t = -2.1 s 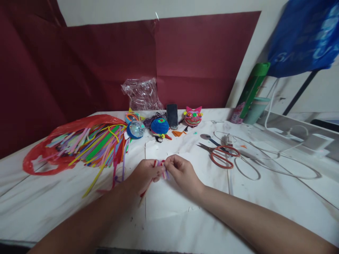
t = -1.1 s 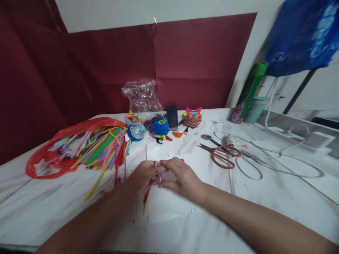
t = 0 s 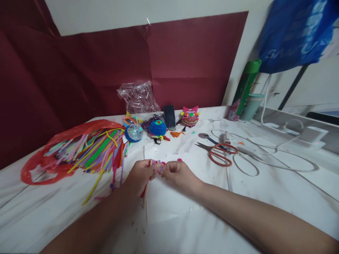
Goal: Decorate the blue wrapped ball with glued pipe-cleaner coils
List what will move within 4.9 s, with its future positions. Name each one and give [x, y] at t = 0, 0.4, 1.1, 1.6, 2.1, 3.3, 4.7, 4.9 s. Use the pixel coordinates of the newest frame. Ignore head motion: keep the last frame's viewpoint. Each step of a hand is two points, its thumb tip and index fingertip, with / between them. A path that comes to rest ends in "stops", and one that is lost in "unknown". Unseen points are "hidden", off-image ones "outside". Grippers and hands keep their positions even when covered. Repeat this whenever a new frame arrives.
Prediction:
bunch of long pink, red and purple pipe cleaners: [145, 188] [117, 189] [115, 189] [117, 189] [118, 189] [118, 169] [129, 166] [129, 166]
short purple pipe-cleaner piece: [160, 169] [164, 171] [168, 158] [181, 153] [182, 155] [172, 154] [180, 164] [177, 164]
left hand: [161, 165]/[159, 172] [159, 164]/[156, 172] [156, 162]/[151, 173] [159, 165]/[154, 175] [160, 165]/[153, 175] [152, 170]/[150, 162] [179, 157]/[176, 166] [176, 158]/[177, 162]
right hand: [160, 172]/[166, 177] [168, 174]/[171, 179] [168, 160]/[171, 163] [184, 155]/[184, 159] [184, 160]/[185, 160] [178, 159]/[178, 162] [183, 166]/[184, 172] [184, 169]/[185, 172]

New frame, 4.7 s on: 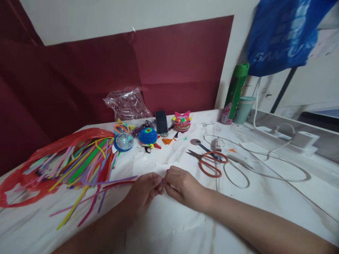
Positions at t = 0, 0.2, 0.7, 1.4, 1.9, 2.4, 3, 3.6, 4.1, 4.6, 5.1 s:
short purple pipe-cleaner piece: [163, 183] [161, 182] [161, 181] [159, 179] [162, 177] [172, 173] [170, 171] stops
left hand: [161, 175]/[160, 184] [158, 176]/[161, 179] [160, 181]/[159, 188] [154, 175]/[157, 189] [160, 177]/[157, 190] [164, 186]/[163, 192] [164, 190]/[165, 196] [165, 191]/[166, 197] [165, 191]/[166, 198] [168, 197]/[170, 205] [170, 201]/[172, 207]
right hand: [166, 185]/[167, 192] [168, 187]/[169, 191] [166, 183]/[164, 186] [160, 179]/[162, 189] [166, 179]/[166, 182] [177, 172]/[172, 171] [170, 172]/[170, 173] [171, 173]/[168, 173] [173, 173]/[168, 174] [172, 173]/[169, 174] [170, 176]/[169, 174]

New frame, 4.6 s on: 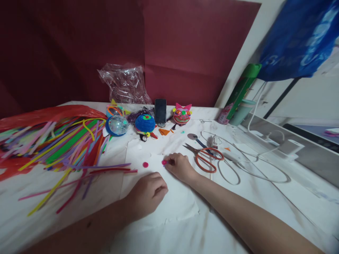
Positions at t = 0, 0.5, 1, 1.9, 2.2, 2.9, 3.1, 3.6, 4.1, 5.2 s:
bunch of long pink, red and purple pipe cleaners: [100, 169] [100, 169] [100, 169] [100, 169] [100, 169] [100, 169] [100, 169] [91, 169] [133, 179] [139, 199]
short purple pipe-cleaner piece: [166, 162] [165, 162] [165, 162] [165, 160] [170, 156] [163, 173] [162, 180] [161, 177] [154, 169] [151, 169]
left hand: [164, 188]/[165, 196] [165, 192]/[166, 198] [165, 192]/[166, 199] [165, 191]/[166, 198] [166, 193]/[166, 200] [168, 179]/[163, 183] [164, 188]/[160, 193] [123, 168]/[119, 172] [148, 166]/[148, 171] [153, 174]/[152, 187]
right hand: [168, 165]/[164, 165] [166, 167]/[164, 165] [167, 165]/[165, 165] [168, 163]/[166, 160] [171, 158]/[171, 162] [166, 174]/[163, 176] [163, 179]/[163, 186] [160, 171]/[163, 176] [157, 167]/[158, 169] [154, 172]/[142, 163]

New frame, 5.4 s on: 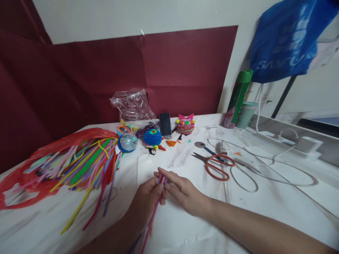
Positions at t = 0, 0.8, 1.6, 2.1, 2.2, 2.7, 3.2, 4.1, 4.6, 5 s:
bunch of long pink, red and purple pipe cleaners: [154, 214] [154, 214] [153, 216] [154, 215] [154, 216] [153, 216] [152, 215] [151, 166] [151, 146] [146, 143]
short purple pipe-cleaner piece: [164, 181] [163, 180] [163, 180] [163, 181] [163, 181] [163, 180] [162, 179] hidden hidden [178, 169]
left hand: [164, 184]/[165, 196] [165, 185]/[167, 194] [166, 185]/[167, 195] [165, 186]/[169, 194] [165, 186]/[169, 194] [166, 186]/[168, 195] [164, 184]/[167, 193] [160, 195]/[161, 205] [151, 190]/[155, 189] [176, 171]/[180, 166]
right hand: [166, 185]/[155, 171] [166, 178]/[168, 184] [165, 182]/[161, 181] [166, 179]/[164, 188] [166, 179]/[163, 187] [167, 182]/[159, 177] [166, 182]/[159, 176] [169, 193]/[170, 197] [175, 163]/[177, 175] [178, 172]/[175, 184]

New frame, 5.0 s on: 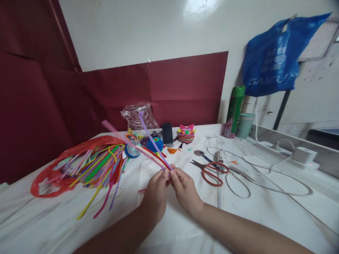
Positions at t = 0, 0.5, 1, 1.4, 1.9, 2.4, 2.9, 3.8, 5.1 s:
bunch of long pink, red and purple pipe cleaners: [149, 150] [153, 148] [151, 153] [165, 159] [165, 163] [165, 161] [168, 160] [161, 157] [171, 162]
short purple pipe-cleaner piece: [171, 169] [160, 171] [157, 181] [165, 189] [165, 192] [165, 191] [165, 191] [163, 189] [165, 196]
red-handled scissors: [210, 171] [210, 171] [210, 171] [210, 171] [210, 171] [210, 171] [210, 171] [208, 170] [182, 195]
left hand: [169, 170]/[174, 168] [162, 167]/[166, 169] [158, 174]/[159, 177] [166, 183]/[168, 189] [168, 186]/[169, 191] [168, 187]/[169, 192] [170, 189]/[170, 195] [165, 183]/[166, 188] [170, 193]/[170, 199]
right hand: [170, 172]/[169, 182] [170, 164]/[169, 174] [205, 171]/[201, 171] [163, 176]/[169, 183] [163, 180]/[169, 185] [164, 179]/[168, 184] [163, 181]/[167, 189] [208, 171]/[209, 170] [179, 197]/[176, 199]

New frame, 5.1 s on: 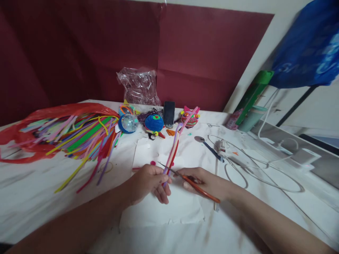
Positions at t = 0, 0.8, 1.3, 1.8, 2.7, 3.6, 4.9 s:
bunch of long pink, red and purple pipe cleaners: [175, 143] [170, 159] [176, 164] [176, 164] [170, 164] [172, 168] [120, 135]
short purple pipe-cleaner piece: [165, 180] [161, 180] [162, 167] [154, 159] [140, 144] [138, 143] [109, 152]
red-handled scissors: [190, 183] [188, 185] [209, 174] [214, 143] [202, 149] stops
left hand: [172, 178]/[170, 183] [167, 178]/[166, 183] [166, 168]/[163, 173] unknown
right hand: [182, 184]/[176, 184] [179, 184]/[184, 189] [210, 179]/[193, 178] [215, 146]/[214, 143] [174, 153]/[172, 154] [174, 165]/[173, 167] [130, 137]/[130, 137]

